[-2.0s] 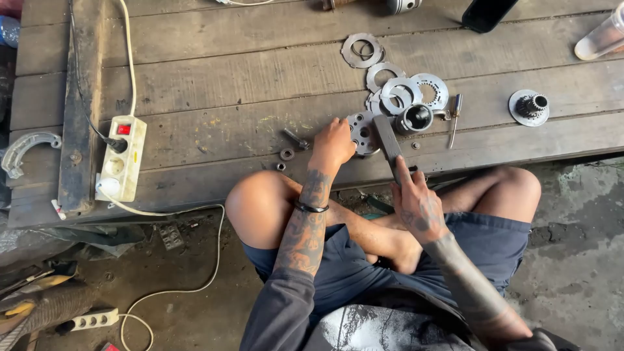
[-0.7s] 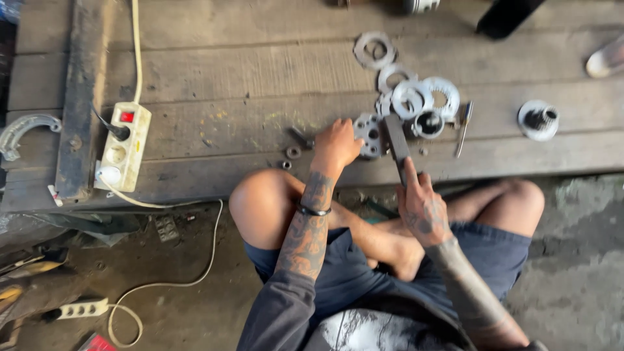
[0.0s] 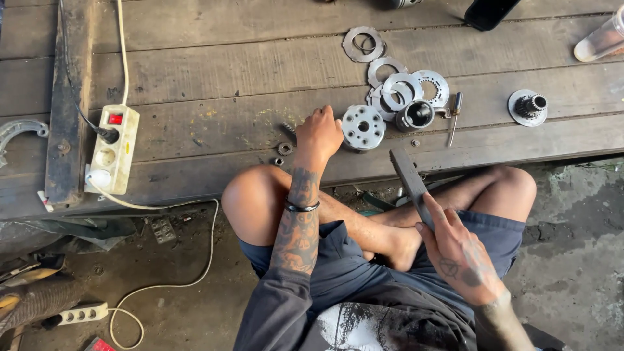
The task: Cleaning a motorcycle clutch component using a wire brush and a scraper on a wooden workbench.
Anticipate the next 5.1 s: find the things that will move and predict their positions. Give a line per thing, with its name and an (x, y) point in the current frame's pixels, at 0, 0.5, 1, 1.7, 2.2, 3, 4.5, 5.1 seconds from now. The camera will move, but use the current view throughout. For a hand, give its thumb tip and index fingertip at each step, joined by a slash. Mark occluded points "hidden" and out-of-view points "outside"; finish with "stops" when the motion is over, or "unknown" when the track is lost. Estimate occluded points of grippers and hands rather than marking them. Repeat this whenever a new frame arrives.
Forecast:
wire brush: (412, 185) (448, 144) (469, 142) (480, 150) (477, 164) (619, 236) (526, 262) (581, 266)
round metal clutch basket: (362, 129) (361, 125) (360, 125) (374, 161) (387, 176) outside (443, 333) (439, 321)
perforated metal backing plate: (363, 127) (362, 123) (362, 124) (373, 159) (385, 173) outside (445, 328) (444, 320)
left hand: (336, 123)/(328, 121) (331, 127)/(329, 121) (372, 151)/(356, 94) (373, 186)/(366, 125) (387, 197)/(370, 138) outside outside/(416, 328) (433, 335)/(407, 334)
right hand: (424, 233)/(426, 192) (458, 195)/(458, 161) (452, 176)/(471, 159) (458, 183)/(480, 167) (456, 195)/(477, 179) (529, 284)/(594, 232) (492, 335)/(533, 277) (526, 331)/(525, 263)

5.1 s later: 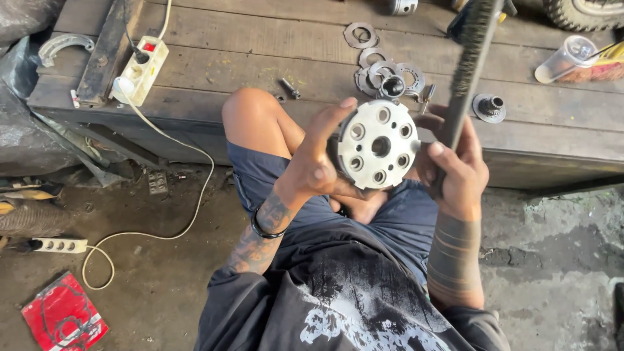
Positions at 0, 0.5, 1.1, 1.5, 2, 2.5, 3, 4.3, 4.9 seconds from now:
wire brush: (463, 83) (509, 87) (342, 125) (332, 133) (373, 111) (363, 110) (406, 119) (420, 146) (418, 146)
round metal clutch basket: (376, 144) (419, 138) (364, 108) (356, 109) (350, 111) (354, 116) stops
perforated metal backing plate: (380, 145) (421, 144) hidden hidden hidden hidden hidden hidden hidden
left hand: (376, 183)/(347, 113) (401, 183)/(362, 93) (340, 73)/(351, 73) (346, 99)/(350, 89) (340, 99)/(344, 95) (324, 92)/(325, 82) (325, 94)/(326, 85) (333, 102)/(341, 91) (338, 111)/(350, 96)
right hand: (435, 146)/(438, 105) (449, 156)/(465, 111) (368, 138)/(366, 112) (358, 125)/(355, 122) (370, 126)/(379, 115) (375, 139)/(376, 117) (395, 155)/(396, 140) (397, 165)/(401, 153) (396, 166)/(401, 155)

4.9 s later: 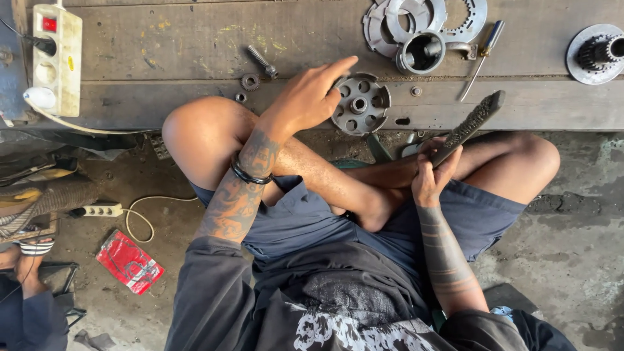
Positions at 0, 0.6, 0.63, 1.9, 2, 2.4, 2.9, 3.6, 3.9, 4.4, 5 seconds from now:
wire brush: (466, 130) (465, 129) (465, 129) (458, 122) (457, 121) (456, 119) (455, 118) (454, 114) stops
round metal clutch basket: (359, 104) (356, 106) (357, 107) (344, 94) (342, 92) (342, 89) (344, 87) (342, 87) (341, 89) (341, 84) (331, 76)
left hand: (331, 92)/(353, 57) (342, 101)/(356, 76) (345, 105)/(359, 81) (347, 102)/(337, 90) (342, 101)/(339, 89) (345, 96)/(338, 81) (345, 92)/(336, 82) (349, 93)/(331, 79) (349, 97)/(332, 81) (341, 91)/(340, 81) (336, 83)/(324, 71)
right hand: (425, 159)/(435, 143) (422, 159)/(432, 143) (422, 159)/(432, 143) (420, 156)/(429, 137) (419, 156)/(428, 137) (418, 153)/(426, 136) (416, 148)/(427, 136) stops

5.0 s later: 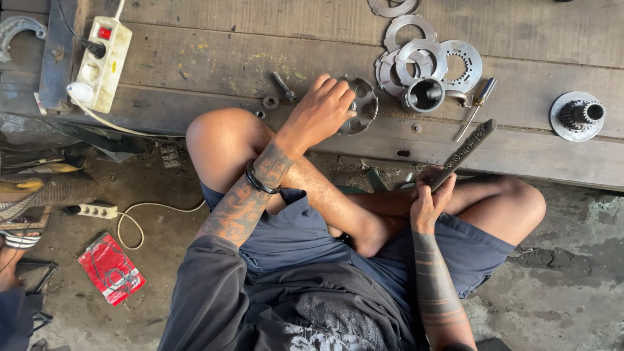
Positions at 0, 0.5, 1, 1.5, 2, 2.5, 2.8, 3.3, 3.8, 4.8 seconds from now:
round metal clutch basket: (351, 106) (363, 121) (362, 112) (363, 119) (362, 119) (357, 112) (364, 118) stops
left hand: (354, 113)/(345, 101) (363, 127)/(358, 111) (359, 117)/(367, 111) (367, 127)/(357, 113) (362, 124)/(358, 118) (358, 118)/(356, 111) (361, 122)/(363, 118) (362, 123)/(359, 117) (369, 153)/(376, 80) (327, 88)/(327, 55)

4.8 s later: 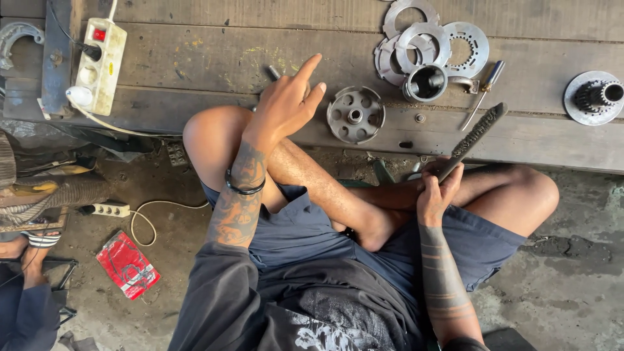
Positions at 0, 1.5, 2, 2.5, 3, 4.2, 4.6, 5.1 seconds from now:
wire brush: (472, 141) (551, 186) (608, 254) (536, 308) (529, 222) (526, 174) (508, 146) (505, 157)
round metal clutch basket: (355, 115) (385, 132) outside outside (384, 327) (386, 136) (356, 114) (366, 121)
left hand: (317, 88)/(316, 55) (375, 144)/(384, 125) outside outside outside (371, 150)/(386, 126) (350, 121)/(359, 108) (349, 124)/(362, 92)
right hand: (430, 176)/(439, 160) (468, 215)/(489, 206) (476, 261)/(475, 237) (365, 305)/(382, 299) (423, 272)/(415, 264) (479, 176)/(462, 168) (455, 166)/(447, 162) (469, 168)/(459, 154)

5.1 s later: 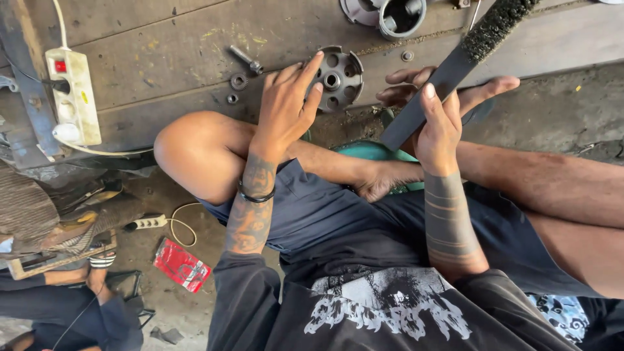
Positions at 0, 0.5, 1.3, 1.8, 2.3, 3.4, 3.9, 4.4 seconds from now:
wire brush: (456, 66) (457, 92) (459, 94) (417, 71) (324, 78) (326, 78) (333, 86) (316, 102)
round metal clutch basket: (332, 80) (333, 90) (335, 89) (315, 92) (325, 90) (312, 86) (284, 71) (281, 65)
left hand: (318, 87)/(320, 54) (312, 88)/(317, 55) (357, 128)/(333, 51) (258, 78)/(302, 53) (280, 73)/(310, 59) (264, 71)/(299, 47) (240, 71)/(272, 17) (231, 64)/(261, 32)
right hand: (427, 88)/(417, 79) (430, 107)/(421, 96) (438, 105)/(430, 93) (387, 119)/(394, 93) (337, 134)/(341, 93) (343, 134)/(342, 93) (362, 140)/(355, 99) (346, 149)/(336, 114)

